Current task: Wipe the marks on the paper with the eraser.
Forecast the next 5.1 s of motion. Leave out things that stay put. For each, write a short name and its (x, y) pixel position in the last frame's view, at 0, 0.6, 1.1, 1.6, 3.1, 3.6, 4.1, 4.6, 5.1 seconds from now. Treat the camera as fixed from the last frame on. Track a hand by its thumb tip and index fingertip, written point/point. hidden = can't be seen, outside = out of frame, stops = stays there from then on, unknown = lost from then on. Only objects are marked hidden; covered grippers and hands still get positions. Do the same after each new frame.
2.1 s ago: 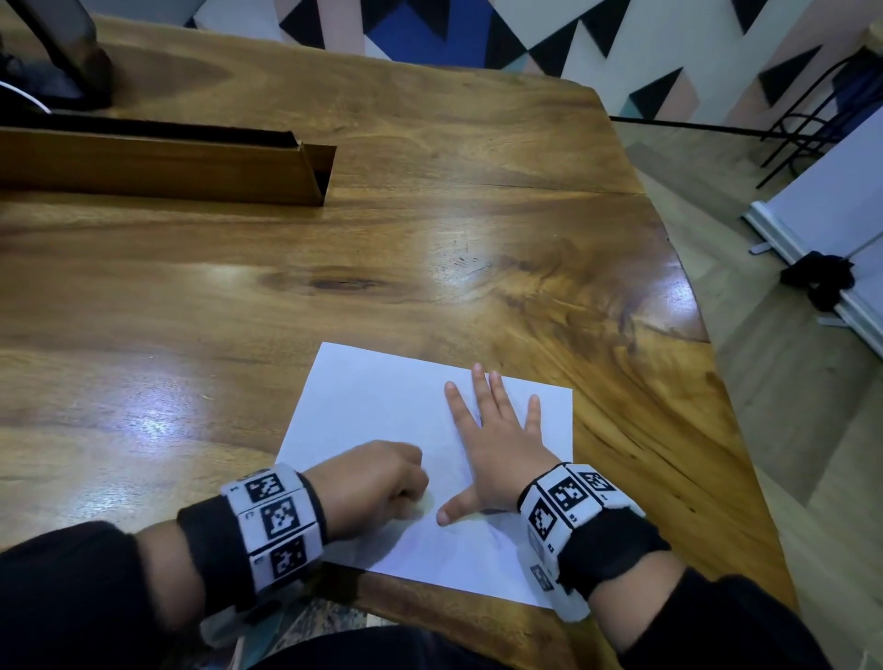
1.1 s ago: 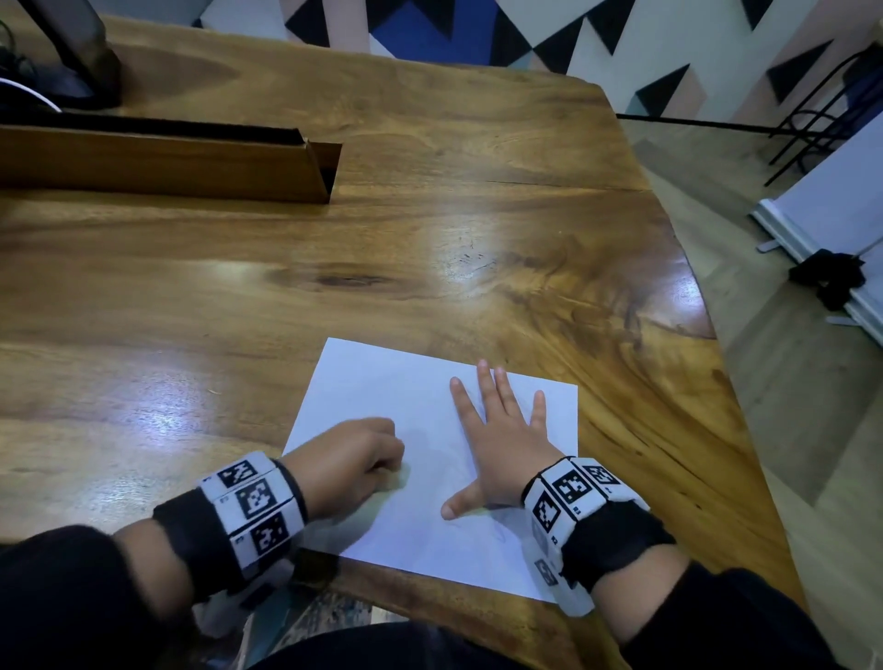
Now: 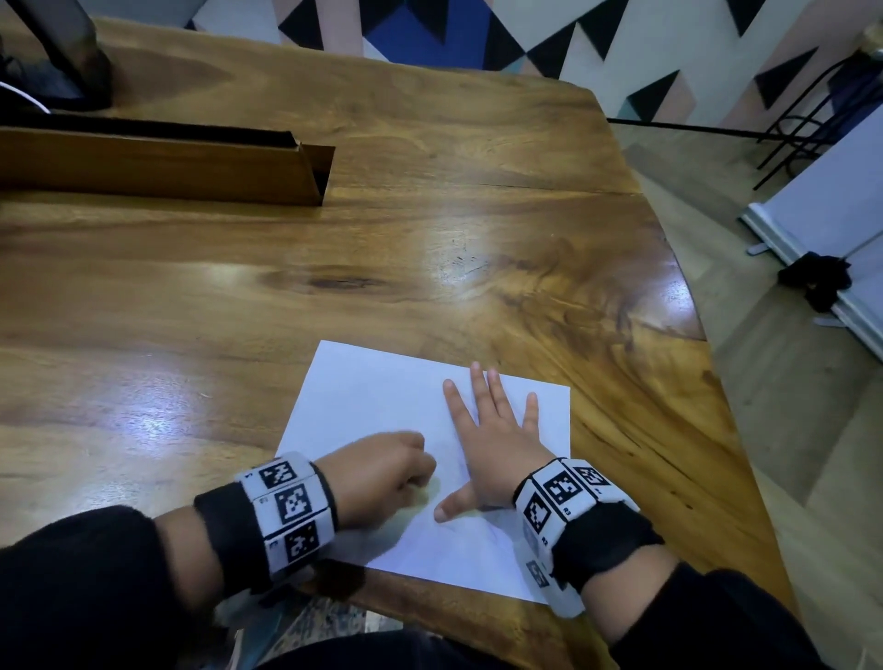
white sheet of paper: (425, 466) (425, 466) (425, 466) (408, 473) stops
small white eraser: (424, 492) (410, 473) (417, 410) (383, 434) (438, 389) (428, 390) (442, 404) (444, 429) (459, 395)
left hand: (419, 480)/(412, 485) (412, 473)/(410, 476) (423, 412)/(418, 402) (390, 430)/(385, 426) (443, 390)/(439, 380) (439, 388)/(434, 381) (450, 396)/(450, 388) (445, 428)/(452, 417) (461, 391)/(456, 387)
right hand: (433, 523)/(450, 383) (434, 522)/(451, 382) (442, 518)/(453, 378) (446, 500)/(469, 376) (448, 500)/(464, 376) (444, 504)/(464, 375) (444, 503)/(464, 374) (452, 504)/(475, 374) (451, 503)/(476, 372)

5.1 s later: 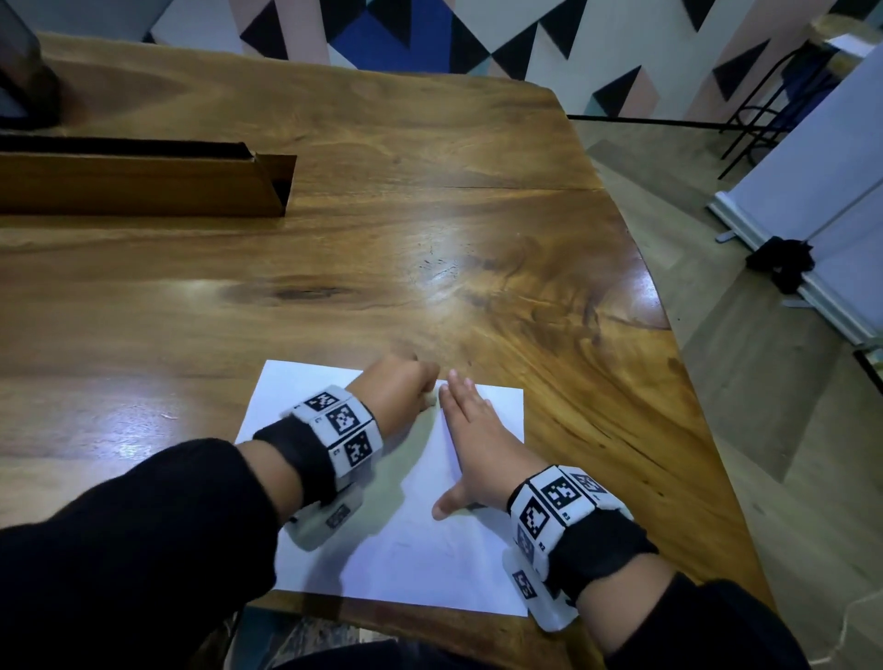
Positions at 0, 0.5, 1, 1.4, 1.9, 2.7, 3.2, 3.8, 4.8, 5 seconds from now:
small white eraser: (429, 399) (434, 456) (420, 412) (419, 434) (387, 509) (412, 483) (414, 447) (408, 546) (409, 516) (392, 560)
left hand: (431, 395)/(425, 391) (433, 446)/(436, 446) (413, 404)/(413, 405) (414, 428)/(410, 430) (391, 500)/(384, 503) (408, 475)/(404, 479) (414, 452)/(415, 438) (399, 535)/(401, 541) (409, 503)/(407, 502) (389, 539)/(397, 542)
right hand: (426, 508)/(445, 375) (425, 509)/(445, 376) (426, 510)/(445, 377) (427, 511)/(445, 377) (426, 511)/(446, 378) (426, 511)/(444, 380) (437, 539)/(443, 397) stops

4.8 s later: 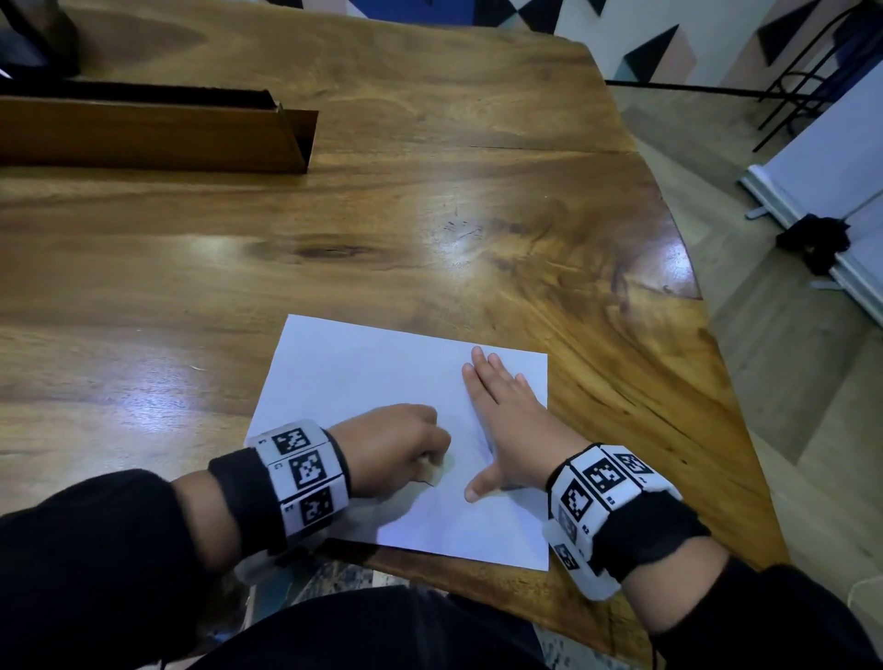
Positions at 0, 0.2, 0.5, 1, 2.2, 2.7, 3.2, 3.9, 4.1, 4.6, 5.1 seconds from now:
white sheet of paper: (400, 434) (400, 434) (400, 434) (400, 434) (400, 434) (375, 439) stops
small white eraser: (432, 471) (415, 511) (444, 397) (440, 441) (431, 409) (380, 416) (445, 387) (433, 363) (439, 404) (449, 386) (438, 424)
left hand: (432, 459)/(430, 458) (412, 491)/(420, 495) (444, 393)/(446, 388) (439, 431)/(436, 434) (439, 408)/(438, 396) (386, 414)/(390, 406) (446, 385)/(440, 379) (438, 358)/(431, 353) (445, 400)/(442, 396) (449, 389)/(447, 383) (439, 416)/(434, 422)
right hand: (458, 493)/(467, 357) (459, 493)/(467, 356) (458, 494)/(466, 356) (459, 493)/(466, 357) (461, 491)/(477, 353) (449, 484)/(480, 355) (452, 481)/(471, 351) (449, 479)/(471, 349) (451, 479)/(472, 349) (451, 480)/(472, 349) (452, 482)/(500, 355)

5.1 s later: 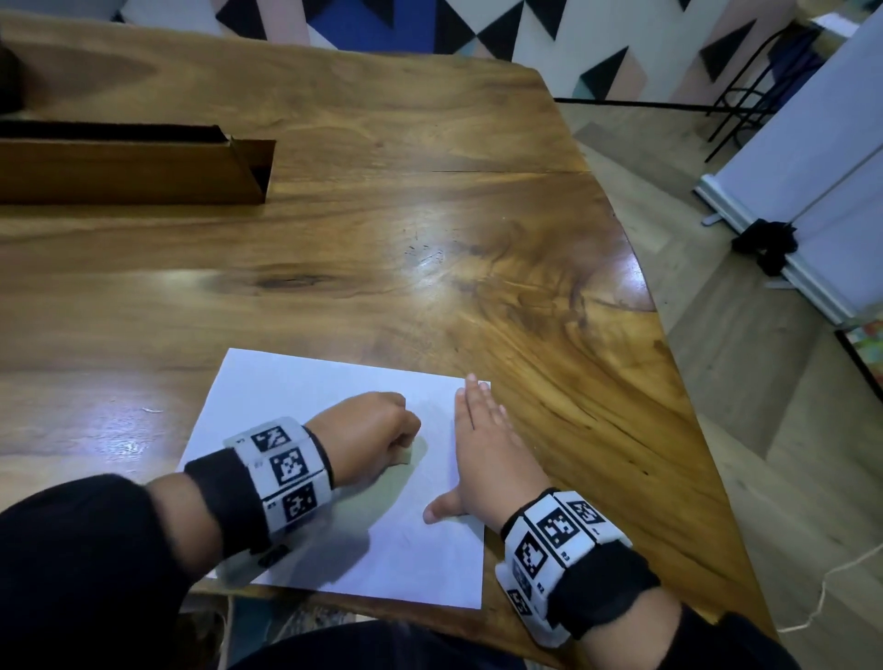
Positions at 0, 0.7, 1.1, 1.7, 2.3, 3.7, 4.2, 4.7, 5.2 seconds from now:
white sheet of paper: (337, 470) (337, 470) (337, 470) (337, 470) (337, 470) (337, 470) (351, 446) (356, 440) (356, 440)
small white eraser: (402, 453) (434, 402) (435, 417) (440, 397) (444, 430) (411, 484) (402, 432) (445, 367) (444, 449)
left hand: (402, 444)/(398, 451) (436, 397)/(430, 394) (436, 409)/(432, 407) (443, 396)/(439, 392) (442, 418)/(439, 416) (421, 473)/(417, 468) (410, 428)/(404, 423) (451, 363)/(446, 351) (449, 445)/(447, 438)
right hand: (419, 511)/(462, 377) (416, 510)/(463, 381) (417, 510)/(464, 382) (417, 512)/(464, 382) (417, 511)/(463, 382) (416, 511)/(462, 384) (434, 506)/(460, 376) (448, 486)/(479, 358) (452, 482)/(481, 361)

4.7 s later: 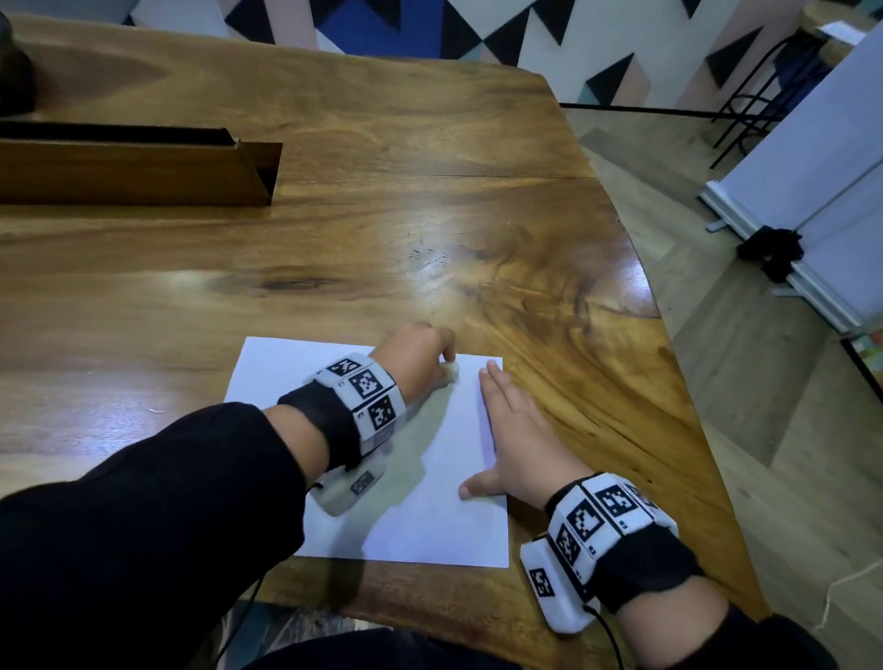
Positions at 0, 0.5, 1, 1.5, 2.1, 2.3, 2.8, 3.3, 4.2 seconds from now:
small white eraser: (448, 372) (447, 454) (449, 442) (445, 407) (424, 419) (422, 451) (428, 501) (428, 502) (456, 444)
left hand: (455, 367)/(450, 355) (452, 450)/(449, 443) (448, 440)/(447, 436) (449, 408)/(445, 404) (432, 419)/(428, 410) (424, 443)/(418, 444) (431, 492)/(424, 492) (433, 491)/(424, 493) (451, 440)/(447, 440)
right hand: (450, 491)/(483, 363) (454, 487)/(485, 365) (452, 488)/(485, 367) (451, 488)/(484, 367) (450, 514)/(464, 381) (450, 517)/(465, 382) stops

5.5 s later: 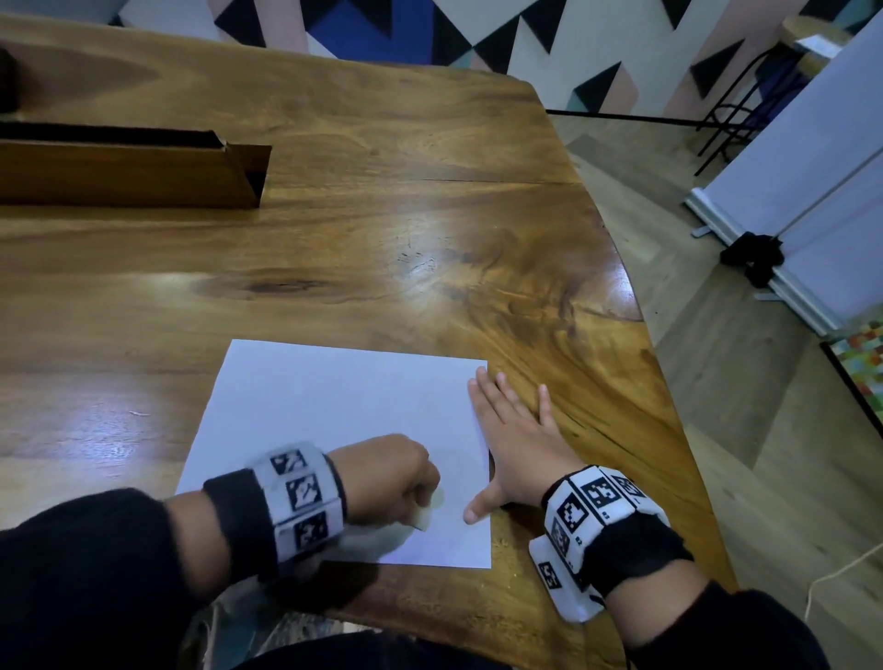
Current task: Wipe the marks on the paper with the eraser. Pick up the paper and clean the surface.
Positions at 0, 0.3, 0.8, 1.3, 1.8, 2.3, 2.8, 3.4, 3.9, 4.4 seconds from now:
white sheet of paper: (344, 446) (344, 446) (344, 446) (344, 446) (346, 490) (343, 492) (354, 494) (352, 497) (370, 470) (349, 478)
small white eraser: (421, 517) (449, 376) (449, 436) (433, 454) (387, 343) stops
left hand: (423, 514)/(420, 504) (450, 372)/(449, 364) (447, 436)/(446, 434) (431, 450)/(423, 455) (389, 345)/(392, 339) (335, 349)/(350, 335) (271, 505)/(265, 425) (277, 504)/(270, 422) (260, 451)/(240, 366) (206, 477)/(218, 437)
right hand: (460, 520)/(475, 375) (461, 520)/(475, 374) (459, 520)/(474, 375) (460, 520)/(474, 376) (477, 542)/(473, 391) (450, 481)/(474, 392) (447, 460)/(475, 395) (445, 459)/(470, 403) (488, 423)/(473, 398) (474, 418)/(463, 402)

